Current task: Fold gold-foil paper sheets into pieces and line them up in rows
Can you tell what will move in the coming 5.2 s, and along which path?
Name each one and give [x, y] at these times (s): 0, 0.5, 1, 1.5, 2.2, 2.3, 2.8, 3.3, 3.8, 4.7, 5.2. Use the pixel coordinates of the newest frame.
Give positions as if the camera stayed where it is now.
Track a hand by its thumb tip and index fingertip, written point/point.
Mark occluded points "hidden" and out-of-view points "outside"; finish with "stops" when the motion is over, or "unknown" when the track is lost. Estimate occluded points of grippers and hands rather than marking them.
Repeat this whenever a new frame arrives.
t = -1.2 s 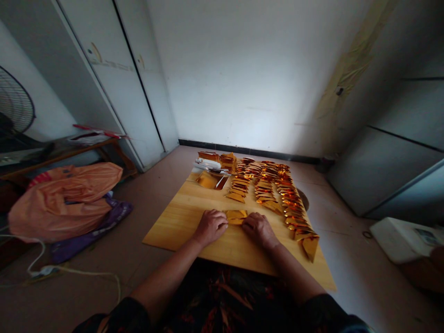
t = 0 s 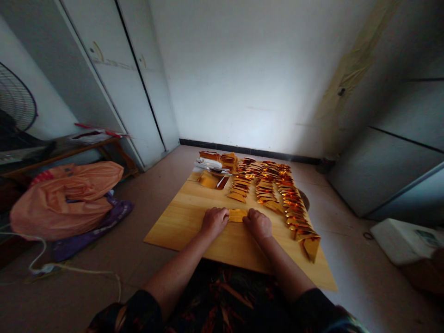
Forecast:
left hand: [227, 217]/[228, 217] [228, 216]/[228, 220] [226, 219]/[228, 220] [226, 219]/[228, 220] [226, 221]/[229, 222] [224, 223]/[229, 223] [219, 226]/[229, 224] [228, 220]/[230, 218] [227, 220]/[229, 218] [228, 225]/[231, 226] [228, 227]/[232, 227]
right hand: [247, 217]/[249, 219] [243, 217]/[241, 219] [232, 218]/[242, 215] [250, 219]/[248, 219] [237, 214]/[234, 215] [237, 214]/[234, 215] [233, 217]/[236, 213] [245, 222]/[241, 217] [245, 221]/[242, 219] [247, 217]/[243, 214] [241, 218]/[240, 218]

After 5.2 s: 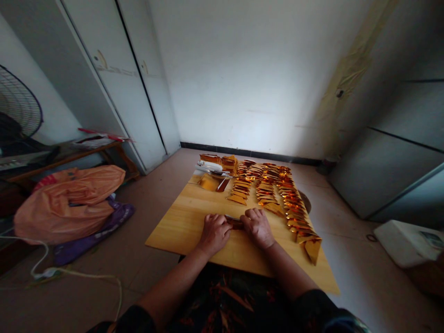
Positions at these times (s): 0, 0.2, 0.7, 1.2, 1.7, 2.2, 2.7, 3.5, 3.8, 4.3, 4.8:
left hand: [229, 229]/[233, 229] [229, 230]/[233, 229] [229, 229]/[233, 229] [228, 232]/[234, 227] [220, 232]/[223, 235] [234, 240]/[237, 232] [235, 232]/[236, 234] stops
right hand: [242, 220]/[241, 221] [245, 219]/[242, 217] [241, 223]/[242, 220] [242, 225]/[240, 226] [242, 234]/[241, 233] [239, 239]/[241, 235] [247, 220]/[245, 209] [239, 229]/[237, 226] [237, 229]/[238, 227] [238, 230]/[239, 227] [251, 234]/[245, 229]

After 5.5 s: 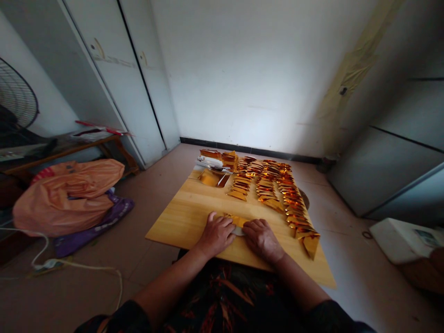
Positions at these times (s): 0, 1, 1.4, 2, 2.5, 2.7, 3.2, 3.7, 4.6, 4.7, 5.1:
right hand: [246, 235]/[241, 233] [243, 226]/[244, 229] [243, 227]/[243, 229] [242, 225]/[241, 226] [244, 231]/[238, 232] [244, 231]/[239, 232] [244, 234]/[237, 233] [245, 233]/[240, 230] [241, 227]/[238, 228] stops

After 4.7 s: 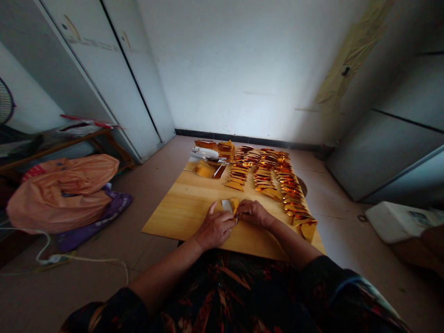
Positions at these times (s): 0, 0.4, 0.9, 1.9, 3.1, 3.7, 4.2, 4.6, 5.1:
left hand: [231, 228]/[237, 226] [228, 229]/[237, 224] [230, 230]/[239, 226] [226, 217]/[231, 219] [223, 215]/[227, 216] [221, 215]/[224, 216] [232, 215]/[230, 212] stops
right hand: [237, 217]/[235, 217] [237, 216]/[235, 216] [237, 213]/[236, 214] [238, 216]/[236, 215] [239, 215]/[238, 217] [238, 213]/[238, 215] [239, 212]/[237, 215] [240, 213]/[236, 212] [244, 209]/[242, 205]

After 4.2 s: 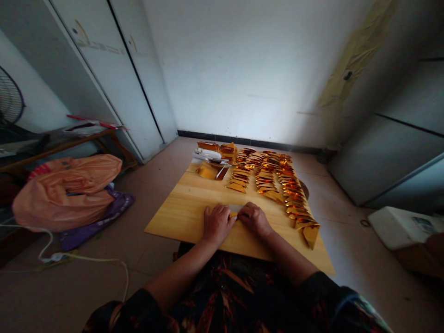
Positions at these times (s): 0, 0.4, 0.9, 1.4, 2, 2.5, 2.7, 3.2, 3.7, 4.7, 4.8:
left hand: [234, 217]/[232, 214] [235, 219]/[231, 217] [235, 220]/[232, 217] [236, 220]/[238, 215] [236, 220]/[238, 214] [235, 219]/[238, 210] [235, 220]/[239, 213] [235, 220]/[239, 214] [236, 220]/[239, 214] [217, 214]/[225, 207] [218, 213]/[225, 207]
right hand: [241, 215]/[239, 217] [243, 215]/[238, 214] [246, 212]/[244, 207] [246, 212]/[242, 210] [242, 213]/[239, 214] [243, 212]/[240, 207] [244, 213]/[239, 209] [240, 213]/[237, 211] [245, 215]/[241, 215] [239, 220]/[240, 223] [239, 219]/[240, 223]

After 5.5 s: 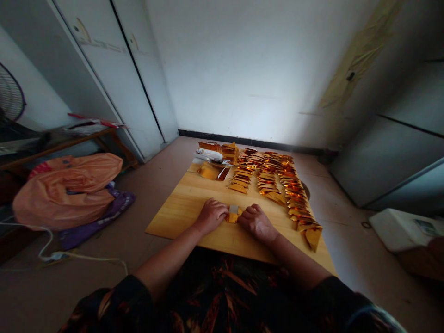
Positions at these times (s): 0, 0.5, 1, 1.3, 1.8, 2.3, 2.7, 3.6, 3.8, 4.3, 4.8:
left hand: [226, 214]/[228, 217] [226, 218]/[229, 217] [229, 215]/[229, 215] [227, 211]/[228, 213] [224, 210]/[228, 211] [225, 211]/[227, 215] [223, 209]/[228, 206] [228, 205]/[229, 206] [229, 206]/[229, 206] [231, 206]/[233, 208] [228, 207]/[236, 206]
right hand: [240, 220]/[240, 226] [240, 219]/[241, 221] [239, 221]/[241, 221] [239, 219]/[240, 219] [241, 214]/[240, 216] [241, 216]/[240, 218] [243, 213]/[240, 213] [244, 207]/[244, 210] [244, 207]/[245, 211] [245, 208]/[244, 209] [242, 206]/[238, 207]

